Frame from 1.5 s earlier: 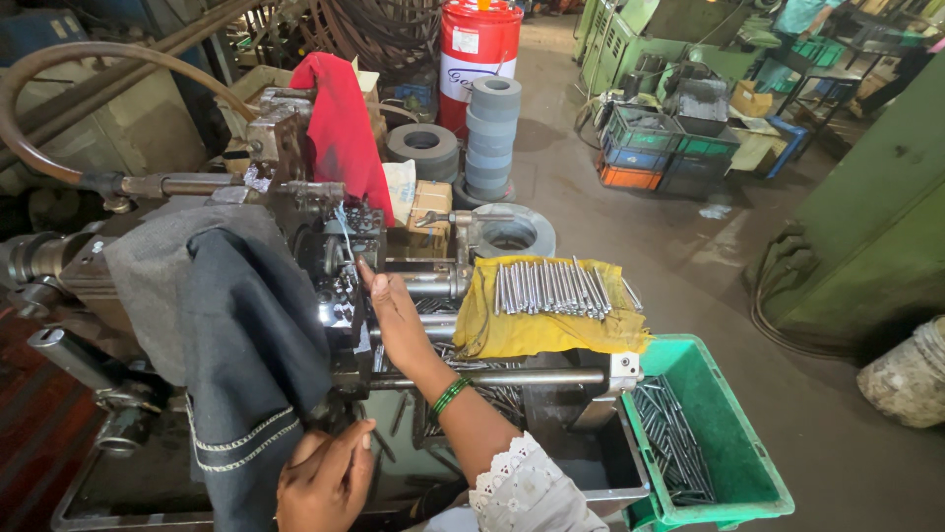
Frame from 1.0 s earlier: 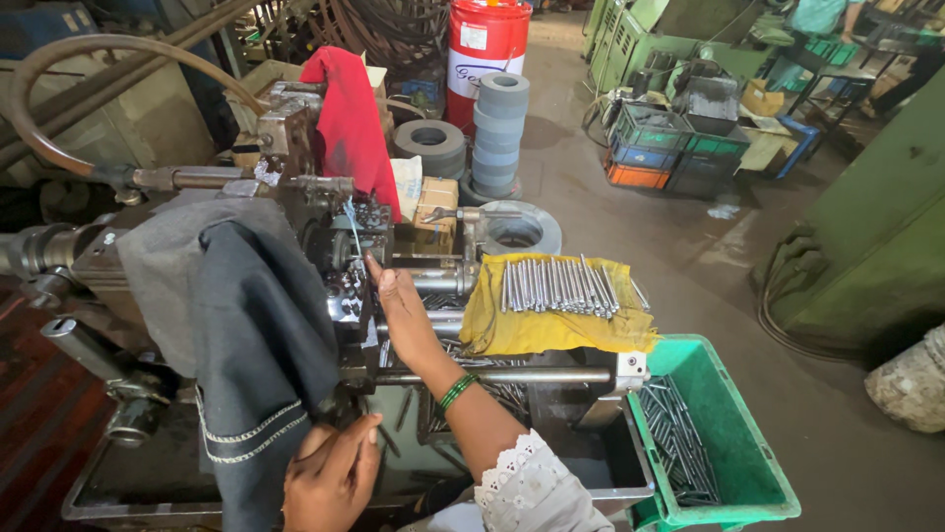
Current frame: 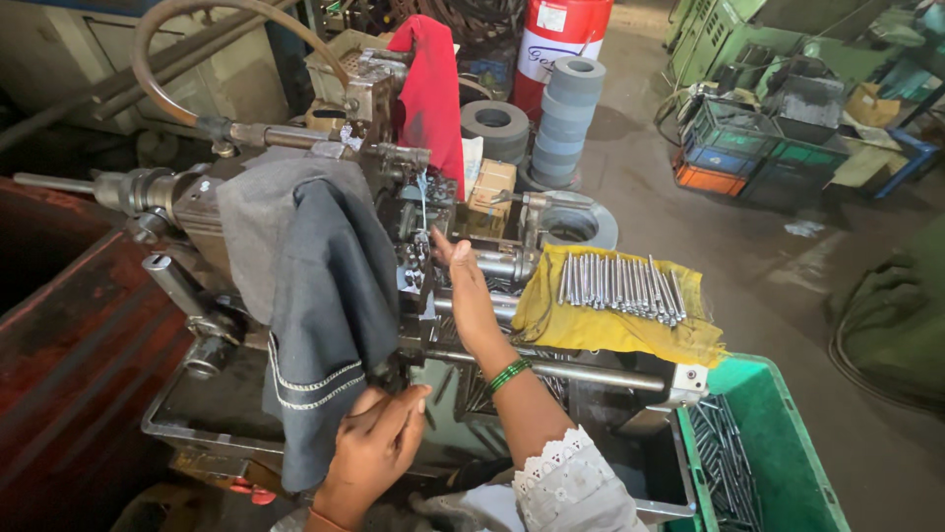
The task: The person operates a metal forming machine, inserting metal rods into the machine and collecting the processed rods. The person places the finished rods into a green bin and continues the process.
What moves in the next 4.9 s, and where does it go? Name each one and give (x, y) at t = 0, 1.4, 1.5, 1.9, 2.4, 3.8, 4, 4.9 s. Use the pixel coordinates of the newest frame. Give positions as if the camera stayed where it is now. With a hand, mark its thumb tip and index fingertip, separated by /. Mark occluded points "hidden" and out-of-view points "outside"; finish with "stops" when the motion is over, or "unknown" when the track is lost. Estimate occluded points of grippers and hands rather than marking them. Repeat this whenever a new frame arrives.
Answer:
right hand: (464, 246)/(435, 232) (645, 261)/(650, 255) (645, 262)/(653, 256) (659, 255)/(667, 249) (524, 218)/(519, 219) (491, 238)/(489, 233) stops

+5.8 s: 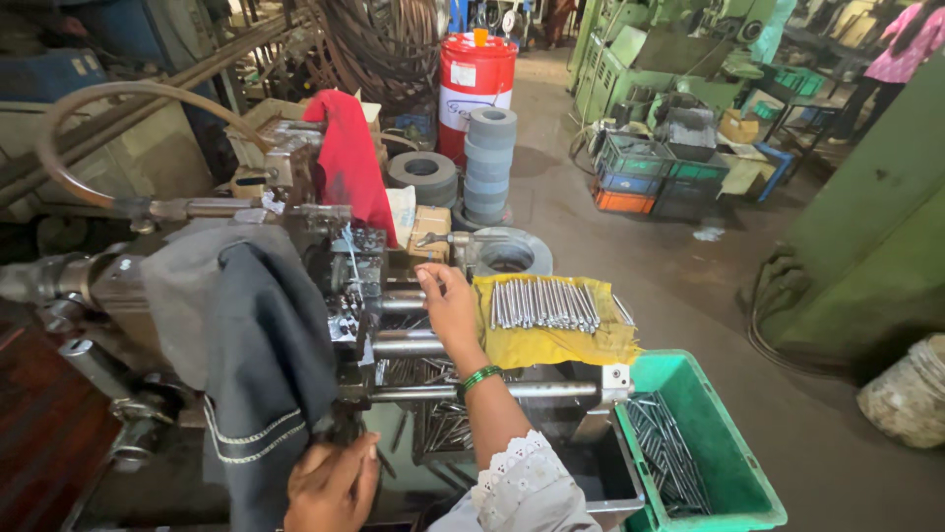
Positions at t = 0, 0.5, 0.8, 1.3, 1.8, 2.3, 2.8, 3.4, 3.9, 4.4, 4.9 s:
thin steel rod: (403, 281) (409, 278) (369, 279) (353, 277) (362, 278) (408, 278) (368, 277) (360, 281) stops
right hand: (420, 273)/(419, 270) (423, 271)/(429, 272) (380, 273)/(388, 275) (362, 270)/(369, 279) (377, 269)/(383, 289) (422, 254)/(410, 260) (397, 272)/(387, 271) (377, 278)/(364, 277) (388, 283)/(375, 288) (385, 286)/(369, 282) (383, 288)/(367, 279)

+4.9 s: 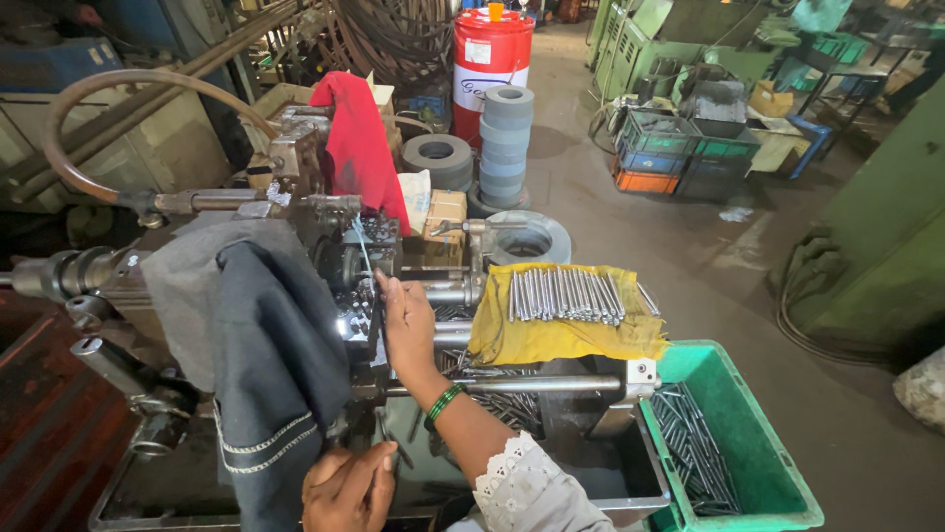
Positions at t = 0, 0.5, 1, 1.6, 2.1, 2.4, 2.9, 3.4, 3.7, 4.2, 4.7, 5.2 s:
right hand: (393, 283)/(376, 274) (391, 281)/(376, 274) (390, 282)/(376, 273) (390, 282)/(377, 274) (388, 283)/(377, 274) (389, 283)/(376, 274) (390, 283)/(377, 275) (393, 283)/(379, 275) (403, 276)/(387, 269) (550, 311)/(514, 297) (692, 413)/(691, 411) (698, 425)/(699, 423)

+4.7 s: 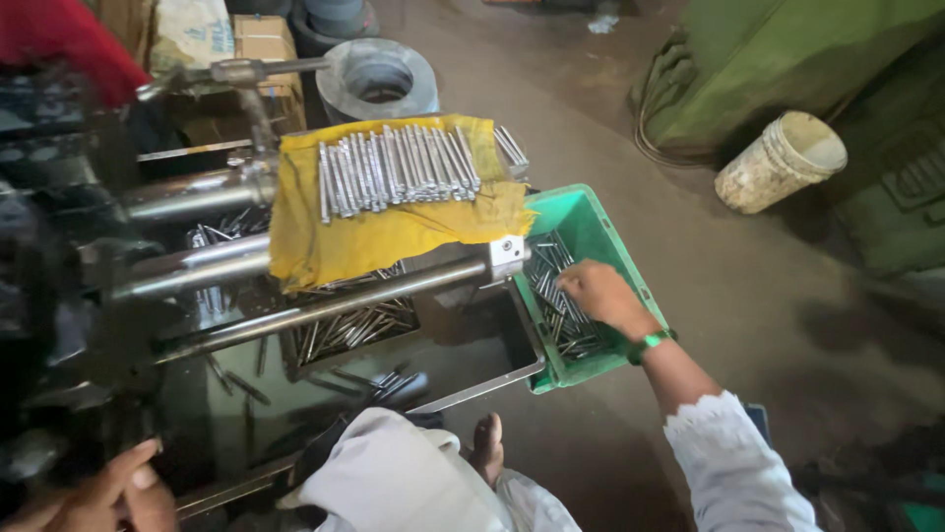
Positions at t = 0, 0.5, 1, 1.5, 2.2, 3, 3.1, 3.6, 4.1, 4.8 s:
thin steel rod: hidden hidden hidden hidden hidden hidden hidden hidden (440, 154) (471, 153)
left hand: (147, 461)/(149, 444) (171, 445)/(173, 428) (170, 450)/(174, 431) (146, 454)/(147, 433) (146, 453)/(151, 434) (144, 456)/(142, 436) (140, 457)/(137, 437) (139, 458)/(132, 440) (143, 463)/(140, 444) (165, 461)/(168, 438)
right hand: (559, 284)/(559, 280) (566, 288)/(568, 285) (569, 281)/(569, 277) (561, 290)/(560, 283) (561, 298)/(562, 289) (567, 312)/(566, 304) (574, 311)/(572, 306) (593, 227)/(576, 213) (461, 210)/(424, 176) (567, 252)/(561, 247)

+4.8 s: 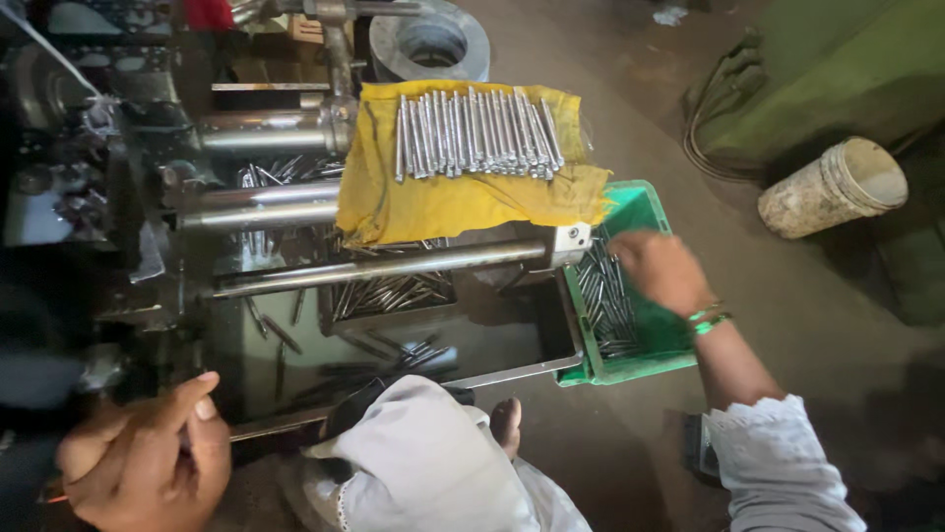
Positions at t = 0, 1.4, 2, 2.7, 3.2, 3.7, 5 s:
thin steel rod: hidden hidden hidden (551, 231) (205, 154) (142, 95) (148, 103)
left hand: (202, 403)/(208, 380) (193, 416)/(192, 393) (202, 397)/(206, 381) (212, 418)/(203, 402) (204, 425)/(190, 411) (204, 423)/(194, 406) (199, 425)/(191, 413)
right hand: (620, 254)/(613, 248) (600, 306)/(604, 311) (603, 330)/(595, 325) (545, 253)/(539, 207) (173, 117)/(188, 115) (136, 87)/(182, 113) (173, 104)/(163, 98)

